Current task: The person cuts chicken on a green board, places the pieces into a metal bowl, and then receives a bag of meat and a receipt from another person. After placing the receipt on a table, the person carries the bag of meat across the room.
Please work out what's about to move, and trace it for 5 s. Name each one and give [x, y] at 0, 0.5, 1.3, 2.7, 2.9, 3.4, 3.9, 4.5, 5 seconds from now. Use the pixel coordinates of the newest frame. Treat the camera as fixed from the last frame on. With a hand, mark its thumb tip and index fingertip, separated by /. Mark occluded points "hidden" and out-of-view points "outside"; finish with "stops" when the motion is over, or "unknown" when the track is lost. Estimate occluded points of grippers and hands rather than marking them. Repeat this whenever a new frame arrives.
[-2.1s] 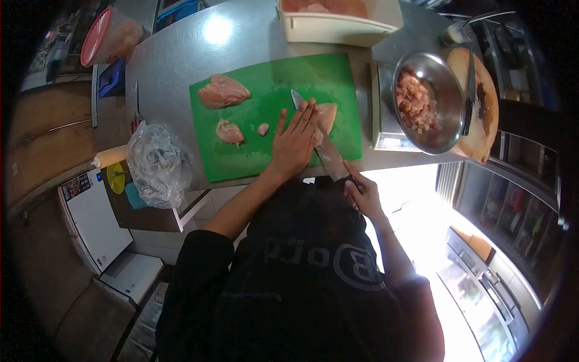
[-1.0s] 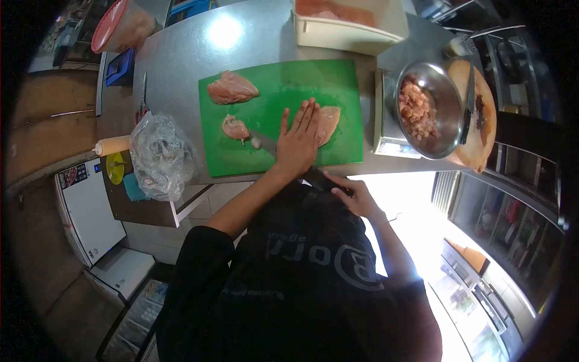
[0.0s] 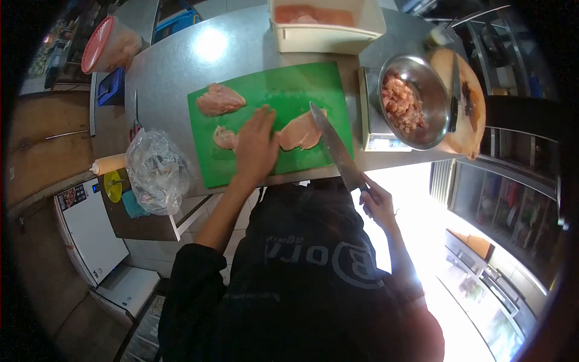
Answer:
large chef's knife with black handle: [342, 157] [335, 144] [323, 150] [354, 142] [352, 137] [351, 132] [343, 145] [332, 139] [339, 141]
raw chicken breast piece: [303, 131] [306, 129] [305, 128] [321, 125] [320, 125] [321, 126] [314, 126] stops
raw chicken slice with a narrow tail: hidden hidden [289, 137] [254, 138] stops
left hand: [280, 130]/[271, 111] [305, 137]/[288, 115] [294, 132]/[288, 139] [320, 119]/[310, 121] [319, 120]/[310, 118] [326, 123]/[315, 127] [310, 124]/[305, 116] [319, 132]/[318, 126] [314, 135]/[315, 127]
right hand: [363, 192]/[363, 173] [351, 176]/[354, 156] [346, 183]/[348, 167] [364, 182]/[365, 173] [364, 178]/[366, 169] [365, 172]/[367, 165] [366, 177]/[366, 167] [354, 158]/[354, 152] [359, 162]/[360, 157]

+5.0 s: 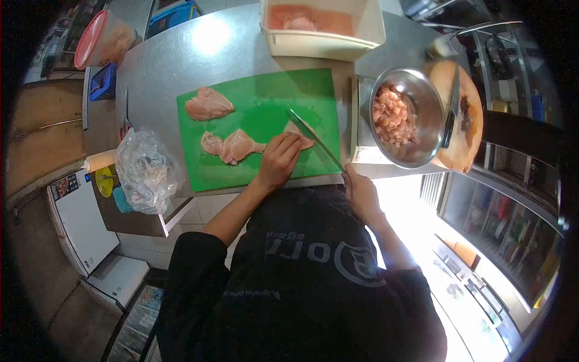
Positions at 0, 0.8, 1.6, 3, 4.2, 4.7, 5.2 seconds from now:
large chef's knife with black handle: [326, 151] [316, 151] [304, 146] [317, 162] [317, 166] [335, 181] [345, 173]
left hand: [300, 146]/[301, 138] [301, 147]/[303, 139] [296, 152]/[298, 144] [291, 149]/[290, 143] [285, 148]/[285, 142] [289, 152]/[291, 145] [288, 153]/[291, 146]
right hand: [344, 174]/[346, 168] [338, 175]/[338, 167] [325, 169]/[327, 161] [334, 181]/[337, 174] [337, 185]/[339, 177] [363, 207]/[365, 205] [360, 206]/[362, 201]

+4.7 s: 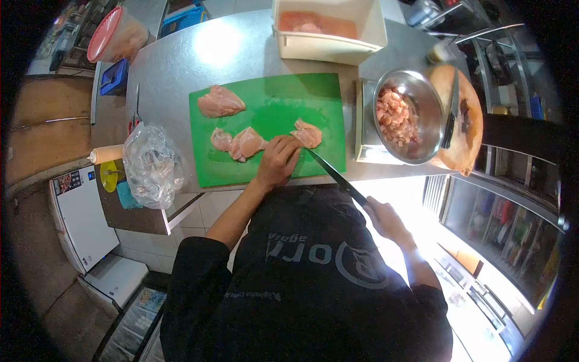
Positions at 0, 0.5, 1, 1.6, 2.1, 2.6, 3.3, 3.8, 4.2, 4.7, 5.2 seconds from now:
large chef's knife with black handle: [340, 179] [350, 171] [333, 178] [333, 182] [333, 173] [338, 184] [349, 182] [356, 184] [364, 183] [364, 168] [360, 162]
small chicken trimming: hidden hidden [296, 149] [294, 151] [293, 154] [293, 161] [291, 145] [414, 117] hidden hidden hidden
left hand: [297, 149]/[299, 142] [295, 149]/[299, 142] [293, 160]/[293, 151] [294, 158]/[292, 149] [293, 157]/[290, 152] [294, 165]/[289, 157] [295, 148]/[293, 142] [412, 126]/[415, 106] [320, 121]/[322, 110] [304, 149]/[312, 145] [309, 146]/[325, 131]
right hand: [368, 205]/[370, 203] [365, 202]/[366, 199] [356, 204]/[360, 201] [354, 207]/[358, 204] [357, 194]/[360, 191] [359, 210]/[362, 207] [358, 213]/[360, 213] [367, 211]/[370, 214] [375, 211]/[374, 208] [377, 196]/[376, 193] [372, 190]/[372, 184]

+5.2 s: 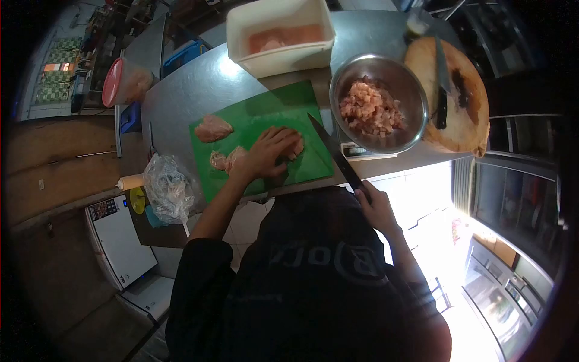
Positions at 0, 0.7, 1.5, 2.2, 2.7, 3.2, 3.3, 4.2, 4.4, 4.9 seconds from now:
large chef's knife with black handle: [342, 162] [332, 166] [308, 166] [305, 159] [293, 158] [304, 160] [300, 164] [303, 156] [300, 164] [293, 167]
raw chicken breast piece: [293, 146] [285, 153] [281, 152] [281, 156] [282, 155] [280, 156] [280, 158] [278, 159] [280, 156] [284, 149]
left hand: [287, 154]/[297, 138] [289, 153]/[278, 145] [285, 160]/[282, 152] [283, 162]/[277, 153] [283, 161]/[279, 154] [283, 165]/[275, 155] [282, 165]/[274, 155] [282, 165]/[274, 159] stops
right hand: [358, 188]/[360, 183] [353, 191]/[356, 187] [331, 184]/[333, 177] [325, 176]/[329, 170] [316, 176]/[316, 166] [326, 176]/[328, 171] [323, 181]/[326, 175] [325, 171]/[329, 167] [322, 178]/[326, 173] [314, 180]/[317, 174]

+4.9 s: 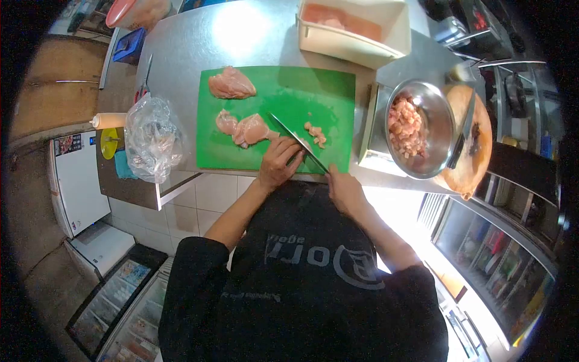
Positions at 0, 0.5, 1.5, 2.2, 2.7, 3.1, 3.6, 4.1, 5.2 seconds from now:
large chef's knife with black handle: [310, 155] [314, 150] [314, 158] [329, 152] [331, 151] [328, 153] [329, 154] [327, 159] [326, 168]
left hand: [300, 151]/[299, 145] [302, 151]/[300, 145] [297, 152]/[292, 147] [298, 152]/[293, 148] [304, 136]/[302, 132] [285, 127]/[284, 122] [300, 135]/[299, 126] [300, 135]/[293, 128] [288, 145]/[287, 138]
right hand: [328, 175]/[333, 170] [333, 168]/[337, 162] [335, 178]/[337, 171] [348, 176]/[351, 170] [348, 175]/[350, 170] [347, 179]/[349, 176] [346, 177]/[347, 173] [345, 182]/[348, 178] [347, 190]/[351, 188]

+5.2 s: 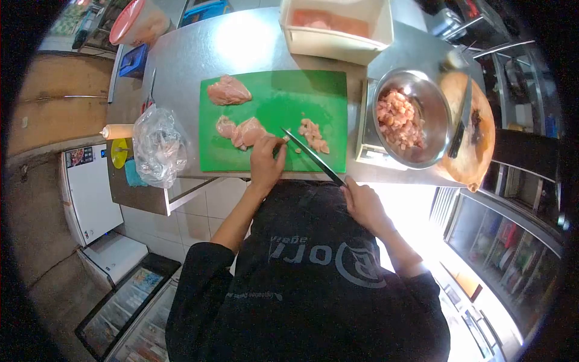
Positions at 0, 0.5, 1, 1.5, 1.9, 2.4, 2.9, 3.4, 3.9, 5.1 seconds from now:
large chef's knife with black handle: [322, 165] [316, 163] [322, 169] [326, 146] [314, 157] [325, 147] [320, 155] [323, 159] [314, 157] [308, 157]
raw chicken slice with a narrow tail: [252, 131] [252, 131] [252, 131] [256, 132] [254, 131] [290, 140] [294, 139] stops
left hand: [283, 144]/[281, 138] [282, 140]/[280, 137] [267, 136]/[264, 128] [261, 131]/[252, 131] [253, 124]/[247, 124] [281, 136]/[275, 132] [297, 145]/[295, 138] [295, 145]/[294, 138] [291, 146]/[289, 139] [287, 147]/[286, 141]
right hand: [344, 186]/[349, 184] [341, 185]/[343, 179] [347, 192]/[350, 185] [344, 166]/[348, 164] [334, 177]/[337, 174] [342, 169]/[347, 167] [342, 172]/[345, 166] [342, 175]/[346, 168] [336, 173]/[340, 169] [329, 175]/[336, 171]

